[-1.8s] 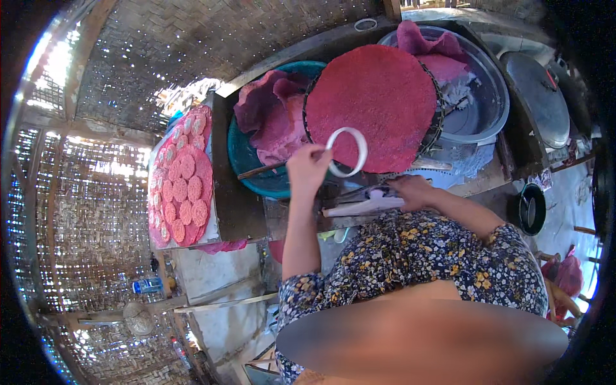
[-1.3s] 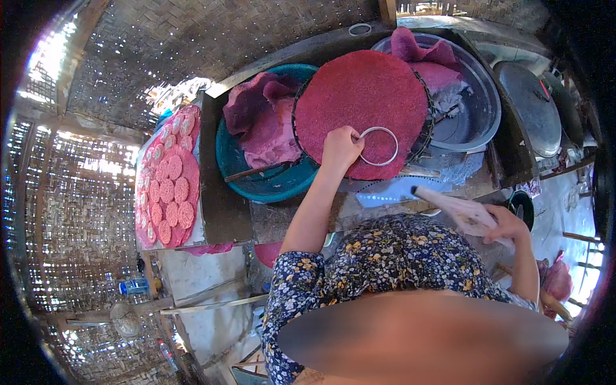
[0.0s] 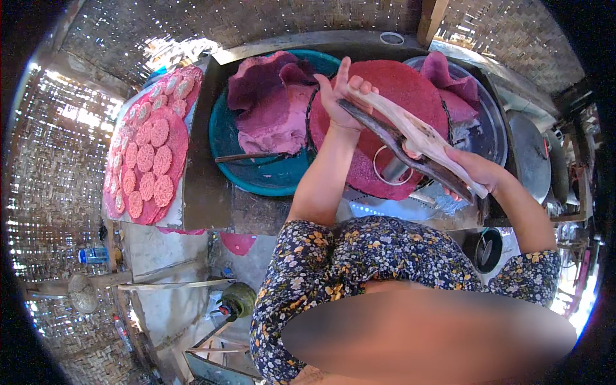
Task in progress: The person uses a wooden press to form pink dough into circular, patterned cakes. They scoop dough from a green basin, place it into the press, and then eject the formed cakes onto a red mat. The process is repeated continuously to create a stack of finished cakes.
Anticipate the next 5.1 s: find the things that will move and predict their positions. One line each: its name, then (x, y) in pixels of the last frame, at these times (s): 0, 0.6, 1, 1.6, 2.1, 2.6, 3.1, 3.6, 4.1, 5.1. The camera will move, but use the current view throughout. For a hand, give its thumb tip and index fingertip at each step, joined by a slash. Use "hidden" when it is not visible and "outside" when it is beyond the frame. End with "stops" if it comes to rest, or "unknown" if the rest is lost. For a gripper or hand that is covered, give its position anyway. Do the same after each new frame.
light wooden press plunger: (419, 137) (423, 136) (416, 142) (433, 120) (427, 133) (422, 144) (419, 139) (421, 139) (437, 133) (416, 126)
dark wooden press barrel with metal nozzle: (402, 152) (408, 147) (402, 151) (418, 135) (412, 146) (407, 153) (403, 150) (404, 147) (418, 140) (394, 132)
left hand: (312, 78)/(349, 59) (324, 73)/(358, 67) (315, 74)/(350, 71) (313, 63)/(371, 51) (326, 64)/(376, 50) (329, 68)/(373, 70) (380, 128)/(390, 144) (376, 136)/(392, 157) (378, 171)/(381, 160) (386, 160)/(375, 113)
right hand: (447, 144)/(436, 174) (452, 151)/(457, 173) (443, 160)/(445, 181) (466, 157)/(458, 173) (457, 161)/(450, 178) (449, 165)/(449, 185) (450, 172)/(444, 187) (447, 172)/(435, 187) (458, 169)/(443, 183) (439, 165)/(420, 170)

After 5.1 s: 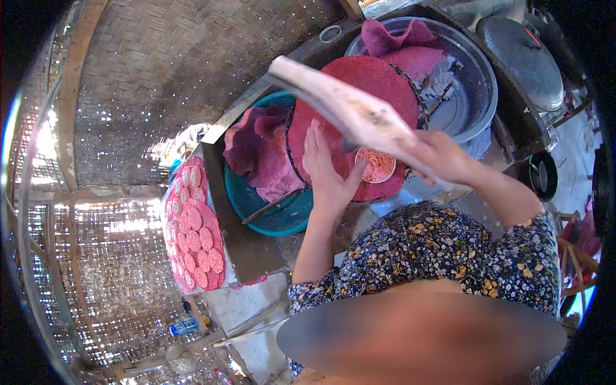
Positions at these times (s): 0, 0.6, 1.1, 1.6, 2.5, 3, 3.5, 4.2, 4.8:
white ring mold: (375, 164) (375, 164) (375, 164) (375, 164) (377, 165) (382, 164) (345, 163) (313, 182) (313, 182)
light wooden press plunger: (366, 117) (275, 263) (276, 260) (274, 255) (277, 257) (278, 257) (271, 256) (274, 243) (215, 218)
dark wooden press barrel with metal nozzle: (348, 137) hidden hidden hidden hidden hidden hidden hidden (289, 205)
left hand: (363, 162)/(325, 129) (266, 249)/(272, 239) (265, 251)/(272, 238) (257, 250)/(264, 234) (264, 247)/(270, 232) (262, 249)/(270, 233) (253, 257)/(264, 233) (276, 226)/(250, 227) (284, 216)/(268, 217)
right hand: (404, 144)/(400, 153) (407, 161)/(403, 161) (408, 165)/(401, 165) (404, 166)/(396, 164) (406, 149)/(404, 145) (405, 145)/(413, 141) (371, 135)/(378, 130) (336, 126)/(333, 101) (247, 238)/(175, 218)

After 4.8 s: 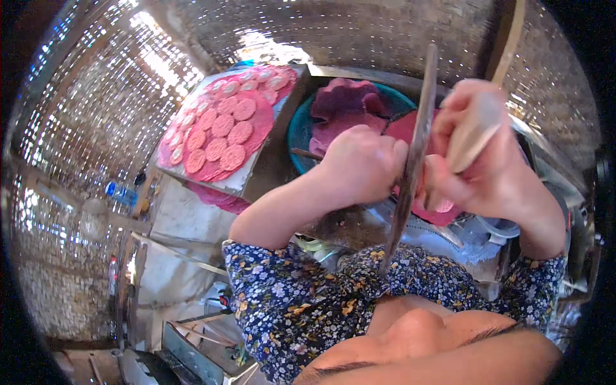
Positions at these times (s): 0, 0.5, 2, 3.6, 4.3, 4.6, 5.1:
light wooden press plunger: (476, 130) (414, 99) (165, 211) (243, 186) (353, 158) (337, 188) (364, 172)
dark wooden press barrel with metal nozzle: (412, 168) (255, 182) (156, 249) (194, 183) (330, 138) (316, 135) (351, 138)
flat wooden spatula: (313, 156) hidden (393, 172) (424, 136) (387, 72) (395, 63) (417, 94)
lump of pink dough: hidden hidden hidden (384, 142) (320, 107) (308, 102) (355, 116)
left hand: (395, 172)/(387, 161) (283, 169)/(284, 143) (140, 241)/(142, 226) (230, 164)/(215, 153) (340, 128)/(338, 112) (328, 134)/(326, 119) (354, 135)/(351, 120)
right hand: (442, 158)/(443, 94) (497, 84)/(500, 78) (378, 163)/(378, 178) (454, 135)/(453, 140) (364, 103)/(354, 87) (412, 78)/(392, 55) (377, 120)/(378, 112)

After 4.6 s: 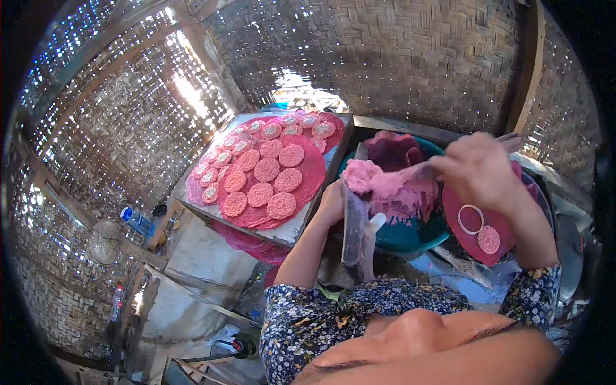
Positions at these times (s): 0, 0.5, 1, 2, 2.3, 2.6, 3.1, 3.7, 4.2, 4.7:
light wooden press plunger: (370, 241) (393, 230) (367, 232) (386, 244) (379, 242) (380, 233) (381, 217) (414, 215) (410, 216) (365, 213)
dark wooden press barrel with metal nozzle: (356, 197) (385, 203) (354, 187) (388, 198) (375, 197) (382, 201) (360, 176) (398, 180) (395, 175) (322, 169)
flat wooden spatula: (438, 167) (442, 181) (432, 169) (459, 178) (447, 157) (445, 173) (461, 144) (443, 174) (441, 169) (431, 217)
lump of pink dough: (364, 176) (395, 189) (367, 176) (400, 182) (382, 180) (388, 189) (362, 158) (400, 161) (398, 159) (322, 167)
left hand: (367, 198)/(364, 185) (388, 201)/(385, 188) (372, 195)/(371, 182) (383, 198)/(382, 187) (376, 197)/(376, 191) (388, 203)/(385, 187) (379, 172)/(378, 168) (385, 156)/(395, 154) (383, 158)/(395, 160) (350, 177)/(340, 162)
right hand: (446, 178)/(439, 164) (417, 198)/(418, 192) (441, 178)/(443, 162) (429, 198)/(431, 190) (454, 173)/(453, 156) (422, 193)/(424, 186) (465, 169)/(465, 156) (443, 186)/(452, 173) (436, 181)/(444, 169) (432, 217)/(429, 217)

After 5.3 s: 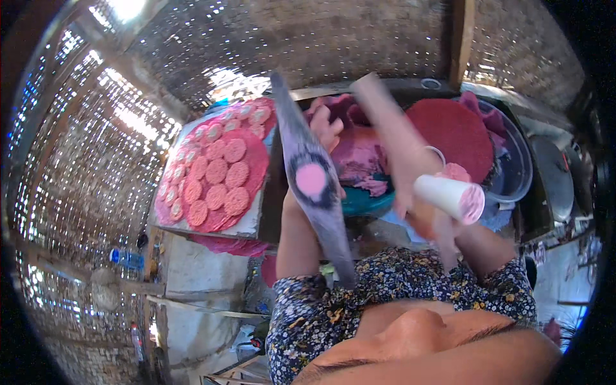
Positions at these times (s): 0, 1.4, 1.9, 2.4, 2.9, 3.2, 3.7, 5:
light wooden press plunger: (414, 173) (462, 130) (437, 136) (465, 118) (449, 131) (435, 134) (441, 133) (438, 129)
dark wooden press barrel with metal nozzle: (311, 179) (423, 157) (418, 162) (435, 152) (436, 152) (423, 153) (432, 147) (427, 142)
left hand: (359, 186)/(346, 122) (429, 167)/(422, 159) (434, 176)/(425, 154) (409, 115)/(406, 48) (371, 97)/(397, 92) (355, 101)/(381, 99) (367, 102)/(387, 102) (358, 93)/(382, 83)
right hand: (463, 178)/(410, 187) (464, 174)/(472, 131) (444, 180)/(446, 129) (493, 169)/(449, 175) (488, 151)/(463, 167) (477, 161)/(458, 174) (473, 152)/(458, 154) (465, 140)/(458, 162)

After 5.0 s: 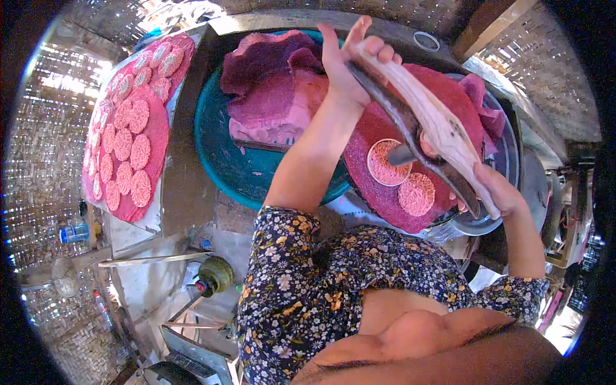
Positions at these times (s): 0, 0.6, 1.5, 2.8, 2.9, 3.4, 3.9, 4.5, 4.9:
white ring mold: (389, 162) (389, 162) (377, 164) (366, 122) stops
light wooden press plunger: (443, 130) (437, 150) (167, 217) (298, 105) (350, 88) (411, 83) (382, 82) (397, 104) (395, 100)
dark wooden press barrel with metal nozzle: (416, 142) (415, 160) (203, 207) (276, 133) (325, 111) (393, 103) (370, 100) (382, 117) (382, 114)
left hand: (313, 27)/(364, 18) (327, 48)/(375, 42) (185, 184)/(213, 172) (298, 131)/(276, 109) (342, 122)/(320, 85) (288, 12)/outside (270, 19)/(310, 5) (285, 32)/(325, 25) (288, 26)/(325, 25)
right hand: (477, 163)/(450, 176) (474, 184)/(454, 199) (406, 153)/(410, 155) (385, 143)/(357, 147) (403, 131)/(367, 156) (448, 99)/(426, 127) (421, 98)/(412, 123) (428, 121)/(427, 145) (428, 121)/(429, 141)

